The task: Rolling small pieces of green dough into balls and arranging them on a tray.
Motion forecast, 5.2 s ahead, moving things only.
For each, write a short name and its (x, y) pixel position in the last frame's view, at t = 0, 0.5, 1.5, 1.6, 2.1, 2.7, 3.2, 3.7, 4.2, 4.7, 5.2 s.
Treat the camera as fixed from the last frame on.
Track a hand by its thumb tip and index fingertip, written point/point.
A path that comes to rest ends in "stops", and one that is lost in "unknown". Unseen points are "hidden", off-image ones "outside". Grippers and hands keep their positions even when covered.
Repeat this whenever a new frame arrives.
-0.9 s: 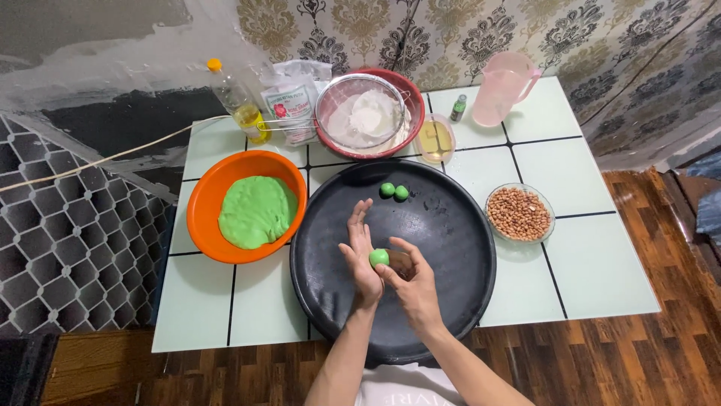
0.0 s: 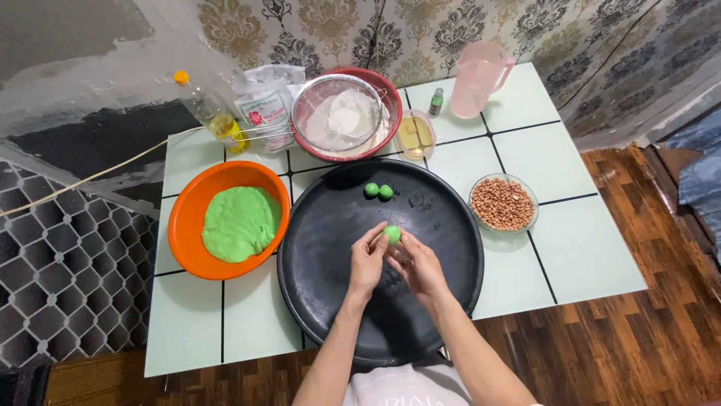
small green dough ball: (392, 235) (399, 230) (396, 204) (397, 202) (396, 200) (398, 196) (400, 194) (401, 196) (394, 197) stops
left hand: (388, 235)/(385, 221) (402, 245)/(398, 215) (391, 215)/(386, 208) (392, 212)/(387, 204) (399, 210)/(390, 202) (390, 218)/(387, 210) (393, 222)/(391, 216) (393, 224)/(391, 218) (391, 227)/(389, 220) (384, 243)/(383, 235) (352, 252)/(357, 246)
right hand: (403, 236)/(395, 227) (408, 231)/(408, 224) (410, 193)/(406, 197) (410, 189)/(406, 192) (404, 200)/(398, 193) (398, 208)/(399, 189) (396, 203)/(401, 191) (398, 206)/(403, 190) (397, 207)/(406, 192) (401, 213)/(412, 197) (356, 239)/(354, 241)

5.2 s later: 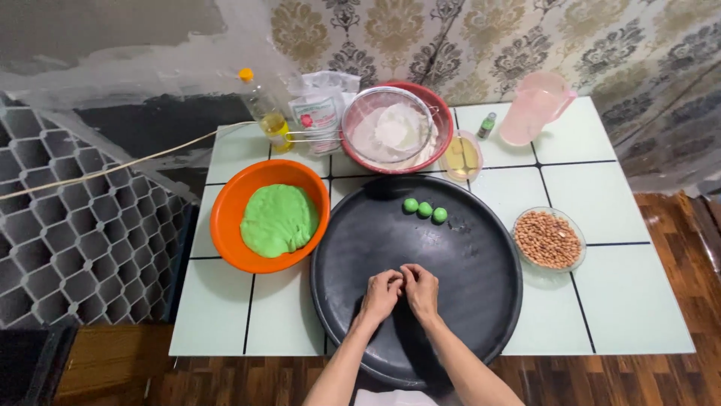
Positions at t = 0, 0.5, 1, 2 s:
left hand: (398, 280)/(402, 274) (298, 252)/(307, 228) (305, 255)/(315, 250) (296, 246)/(300, 234)
right hand: (403, 267)/(399, 268) (327, 264)/(313, 246) (326, 274)/(315, 254) (313, 257)/(307, 231)

